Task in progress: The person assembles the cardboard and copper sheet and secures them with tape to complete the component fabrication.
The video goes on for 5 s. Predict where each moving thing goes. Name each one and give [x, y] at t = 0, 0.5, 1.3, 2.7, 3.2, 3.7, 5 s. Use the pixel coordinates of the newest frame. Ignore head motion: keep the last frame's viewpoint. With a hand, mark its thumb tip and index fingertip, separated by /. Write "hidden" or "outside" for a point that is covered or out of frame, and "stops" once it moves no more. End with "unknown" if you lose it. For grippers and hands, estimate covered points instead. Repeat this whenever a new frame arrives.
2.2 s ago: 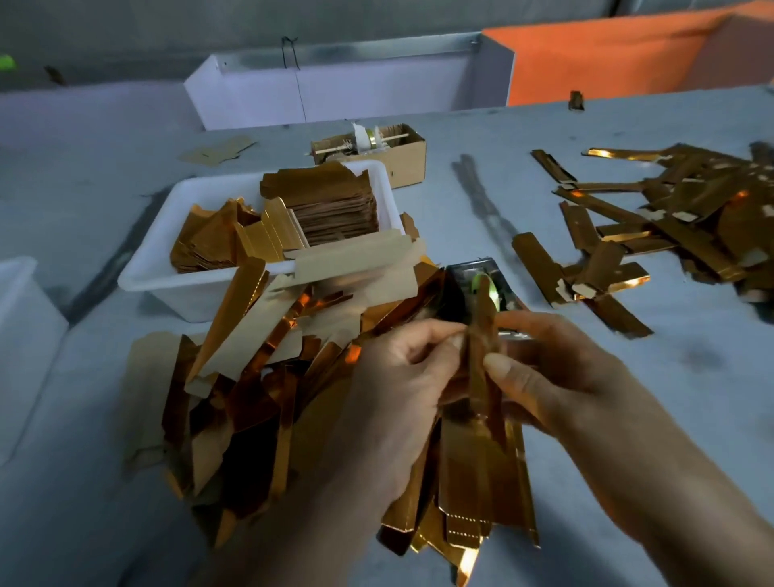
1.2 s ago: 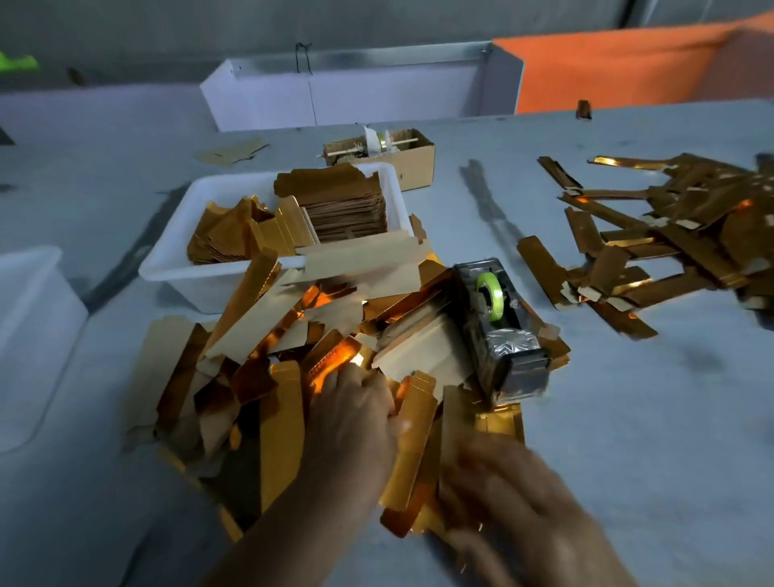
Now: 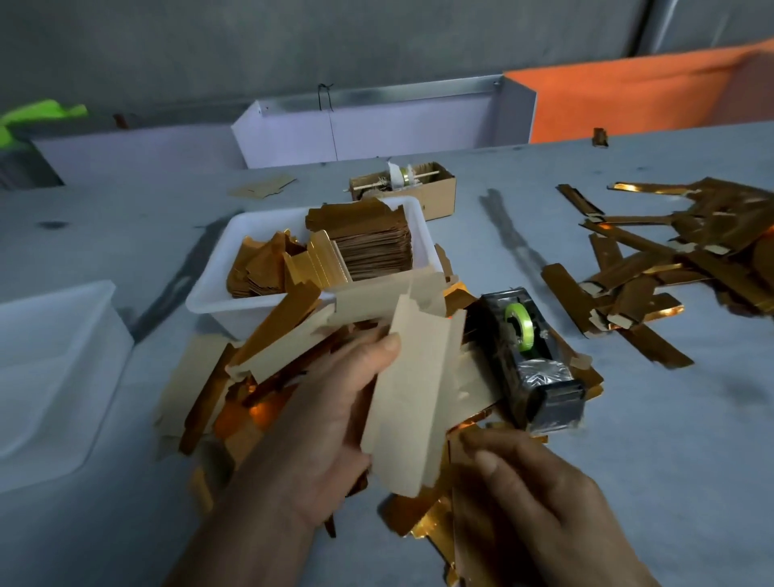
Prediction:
gold foil cardboard sleeve: [411, 393] [458, 397] [471, 401] [499, 438] [498, 449] [491, 478] [497, 416]
left hand: [402, 349]/[413, 323] [455, 376]/[450, 337] [462, 393]/[492, 358] [510, 460]/[529, 399] [497, 469]/[524, 420] [496, 497]/[520, 459] [508, 430]/[522, 395]
right hand: [479, 460]/[454, 438] [494, 423]/[482, 413] [495, 429]/[492, 431] [516, 425]/[497, 447] [533, 425]/[504, 447] [507, 421]/[518, 471] [561, 381]/[565, 402]

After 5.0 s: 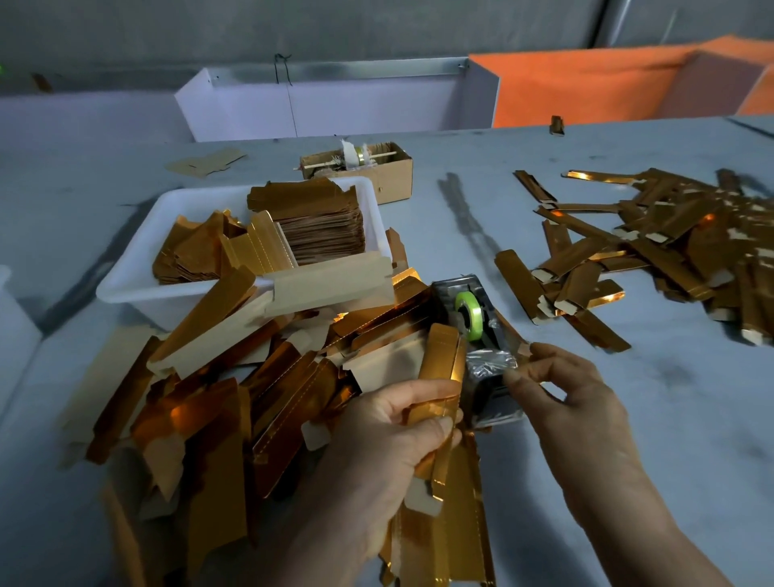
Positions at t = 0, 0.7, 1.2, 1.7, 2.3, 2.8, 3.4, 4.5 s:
gold foil cardboard sleeve: [438, 409] [437, 411] [420, 425] [420, 424] [428, 391] [398, 442] [462, 429] [631, 314]
left hand: [449, 423]/[463, 387] [448, 425]/[465, 388] [440, 432]/[454, 382] [449, 426]/[456, 353] [440, 417]/[467, 340] [424, 446]/[426, 373] [496, 453]/[433, 345] [374, 356]/[374, 317]
right hand: [505, 370]/[507, 392] [513, 398]/[511, 397] [485, 416]/[453, 408] [467, 406]/[470, 360] [426, 395]/[462, 363] [450, 389]/[424, 424] [480, 372]/[453, 391] [407, 413]/[397, 414]

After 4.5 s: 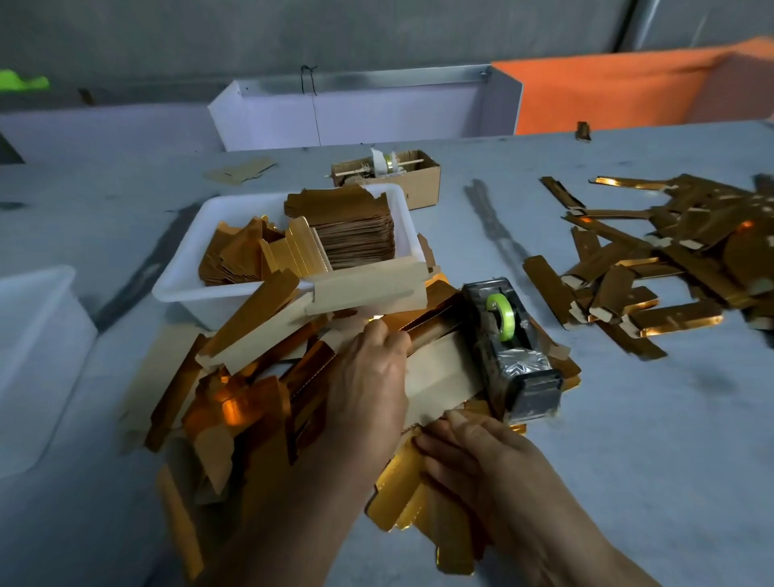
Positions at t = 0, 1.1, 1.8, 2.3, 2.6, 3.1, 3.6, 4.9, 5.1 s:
gold foil cardboard sleeve: [433, 381] [475, 410] [465, 421] [465, 432] [469, 438] [468, 447] [476, 472] [478, 418] [483, 413]
left hand: [409, 357]/[410, 319] [434, 377]/[438, 368] [458, 397]/[486, 380] [463, 390]/[465, 401] [448, 414]/[468, 412] [461, 409]/[463, 400] [472, 438]/[457, 449] [469, 393]/[488, 387] [477, 392]/[490, 385]
right hand: [444, 412]/[433, 413] [472, 420]/[467, 400] [481, 429]/[455, 409] [474, 431]/[461, 412] [479, 434]/[476, 420] [506, 388]/[467, 422] [469, 446]/[453, 410] [532, 334]/[518, 344] [541, 349]/[537, 365]

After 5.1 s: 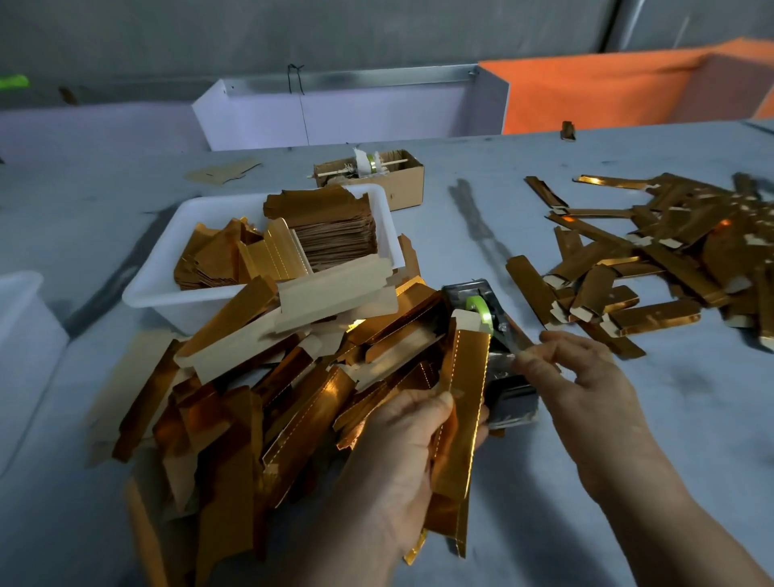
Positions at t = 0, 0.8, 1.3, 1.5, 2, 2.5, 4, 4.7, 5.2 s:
gold foil cardboard sleeve: [458, 418] [505, 386] [486, 396] [489, 410] [484, 420] [480, 415] [595, 267] stops
gold foil cardboard sleeve: hidden hidden hidden hidden hidden hidden hidden [368, 370] [328, 312]
left hand: [452, 396]/[467, 389] [487, 371]/[492, 373] [479, 382]/[485, 378] [487, 385]/[501, 385] [484, 399]/[493, 389] [462, 376]/[479, 391] [423, 442]/[392, 379] [390, 408]/[355, 380] [340, 343]/[313, 307]
right hand: [518, 351]/[514, 367] [514, 392]/[509, 406] [567, 391]/[547, 390] [529, 418]/[490, 406] [485, 400]/[511, 366] [463, 389]/[497, 358] [605, 338]/[610, 300] [384, 430]/[379, 395] [339, 476]/[366, 391]

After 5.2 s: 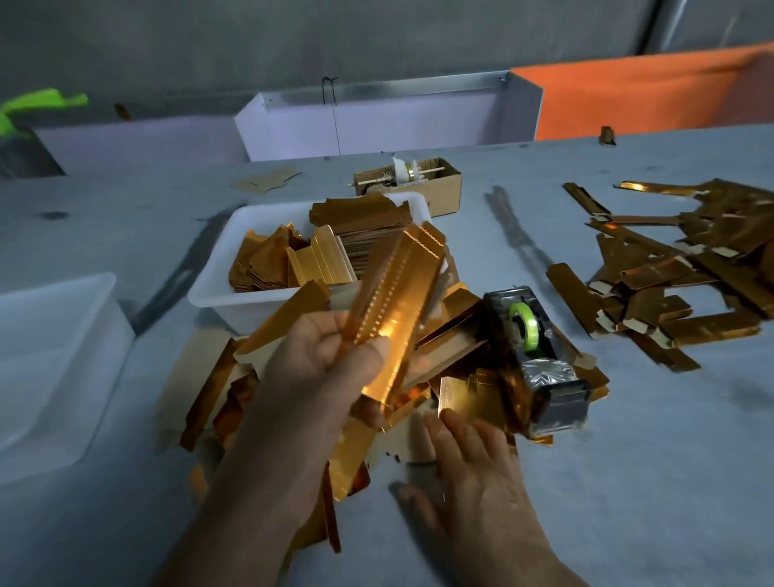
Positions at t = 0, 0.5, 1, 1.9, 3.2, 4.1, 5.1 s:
gold foil cardboard sleeve: [393, 315] [490, 428] [429, 431] [492, 387] [500, 459] [525, 455] [560, 462]
flat gold-backed cardboard blank: [453, 418] [466, 360] [519, 315] [477, 370] stops
left hand: [409, 343]/[375, 310] [447, 479]/[449, 401] [392, 450]/[380, 394] [479, 489]/[466, 423] [494, 434]/[491, 424] [509, 428]/[504, 432] [540, 441]/[544, 445]
right hand: [392, 474]/[415, 393] [517, 322]/[458, 359] [534, 313]/[519, 327] [496, 413]/[473, 382] [545, 402]/[498, 413] [567, 358]/[566, 368] [561, 354]/[561, 372]

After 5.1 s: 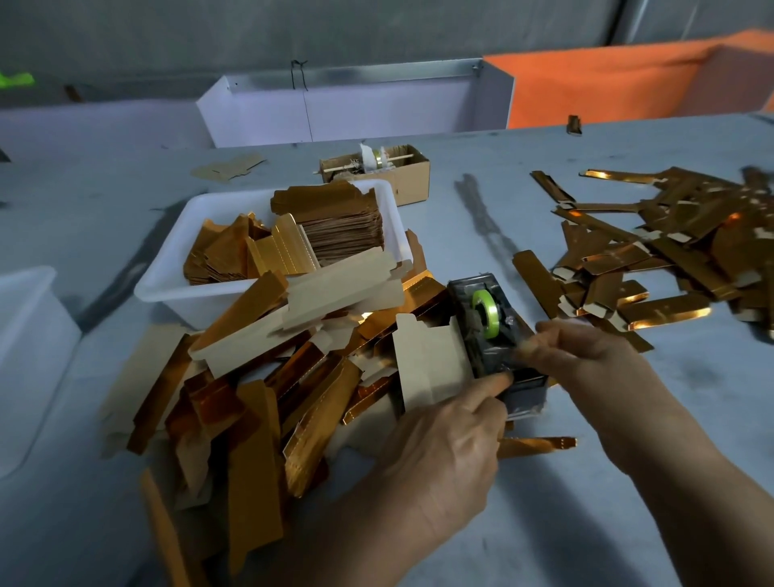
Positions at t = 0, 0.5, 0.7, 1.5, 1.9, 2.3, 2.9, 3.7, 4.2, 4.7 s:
gold foil cardboard sleeve: [514, 448] [526, 442] [527, 440] [466, 418] [476, 417] [481, 422] [475, 419] [589, 280] stops
flat gold-backed cardboard blank: [432, 366] [432, 366] [432, 366] [432, 366] [432, 366] [432, 366] [432, 366] [429, 377] [406, 398] [421, 401]
left hand: [498, 427]/[501, 432] [497, 433]/[510, 426] [502, 428]/[515, 415] [467, 414]/[471, 388] [473, 417]/[486, 393] [471, 416]/[485, 412] [458, 405]/[468, 394] [397, 366]/[398, 370] [401, 377]/[403, 368] [421, 383]/[426, 370]
right hand: [519, 340]/[518, 358] [524, 382]/[526, 399] [556, 398]/[551, 397] [501, 429]/[460, 411] [477, 416]/[495, 382] [467, 416]/[498, 391] [471, 450]/[471, 420] [607, 302]/[600, 282] [446, 422]/[443, 428] [476, 401]/[470, 419]

